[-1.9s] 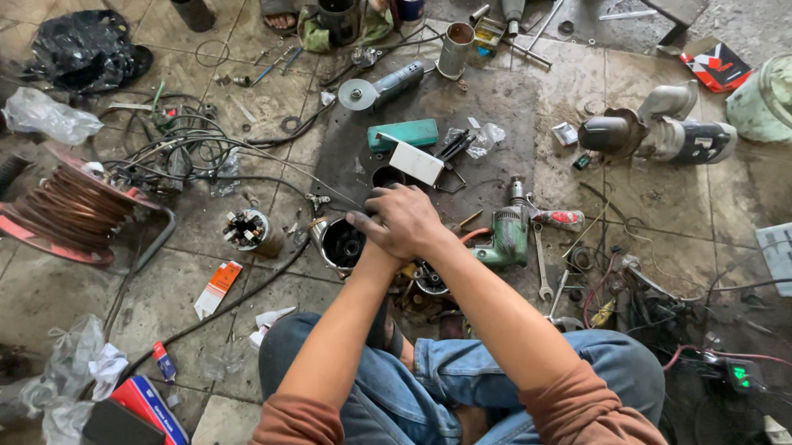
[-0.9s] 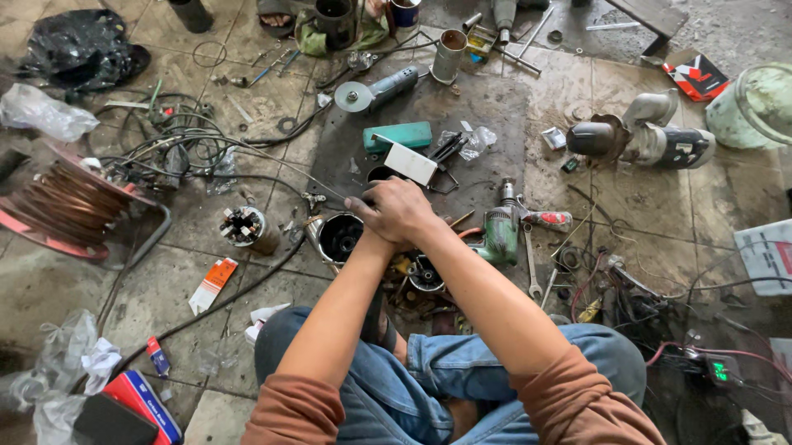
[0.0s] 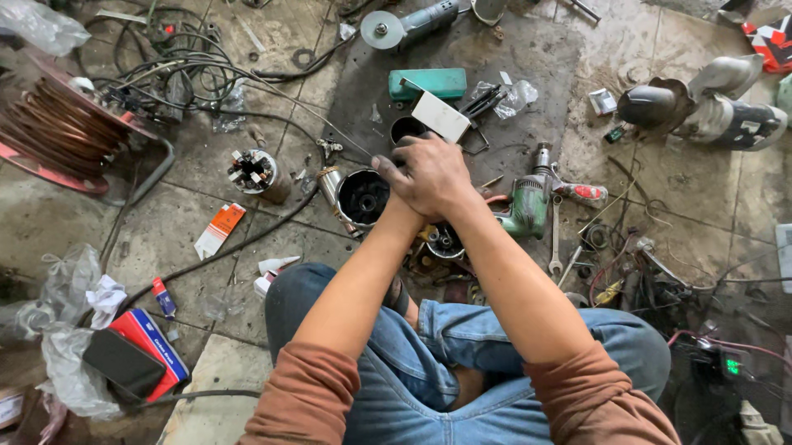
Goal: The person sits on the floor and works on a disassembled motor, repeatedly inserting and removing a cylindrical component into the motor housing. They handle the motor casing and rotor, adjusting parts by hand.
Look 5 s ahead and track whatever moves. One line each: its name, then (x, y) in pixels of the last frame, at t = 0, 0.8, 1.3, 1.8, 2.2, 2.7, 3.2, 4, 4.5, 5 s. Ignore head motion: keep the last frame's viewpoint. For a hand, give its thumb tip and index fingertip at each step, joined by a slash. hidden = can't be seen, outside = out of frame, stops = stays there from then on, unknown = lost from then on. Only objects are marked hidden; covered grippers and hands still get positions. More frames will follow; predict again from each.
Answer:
left hand: (462, 184)/(455, 154) (460, 182)/(450, 150) (455, 188)/(446, 147) (412, 136)/(448, 113) (466, 175)/(460, 145) (448, 161)/(424, 139) (460, 176)/(454, 150) (461, 173)/(460, 130) (465, 137)/(451, 96) (463, 127)/(445, 88)
right hand: (379, 163)/(402, 165) (379, 160)/(398, 154) (380, 162)/(398, 160) (376, 150)/(400, 149) (380, 151)/(396, 147) (379, 145)/(397, 143) (377, 151)/(398, 149) (377, 151)/(398, 146) (374, 160)/(396, 150) (370, 149)/(394, 144)

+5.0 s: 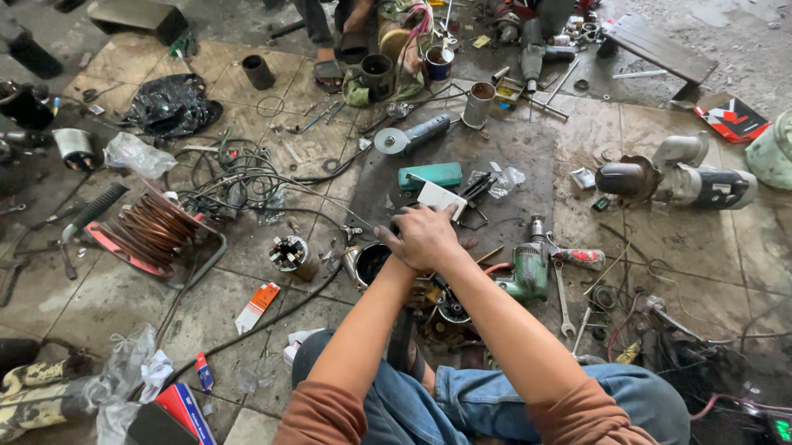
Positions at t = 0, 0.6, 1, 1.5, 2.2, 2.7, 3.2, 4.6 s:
flanged metal motor casing: hidden hidden hidden hidden hidden hidden (421, 260) (407, 282)
left hand: (459, 210)/(441, 182) (457, 215)/(440, 185) (467, 223)/(450, 188) (379, 194)/(423, 168) (467, 237)/(445, 198) (458, 243)/(439, 207) (411, 227)/(395, 214) (387, 241)/(372, 241)
right hand: (382, 231)/(402, 227) (383, 236)/(400, 235) (377, 238)/(395, 235) (378, 232)/(395, 230) (387, 226)/(400, 227) (378, 232)/(395, 237) (434, 199)/(428, 199) (378, 234)/(402, 232)

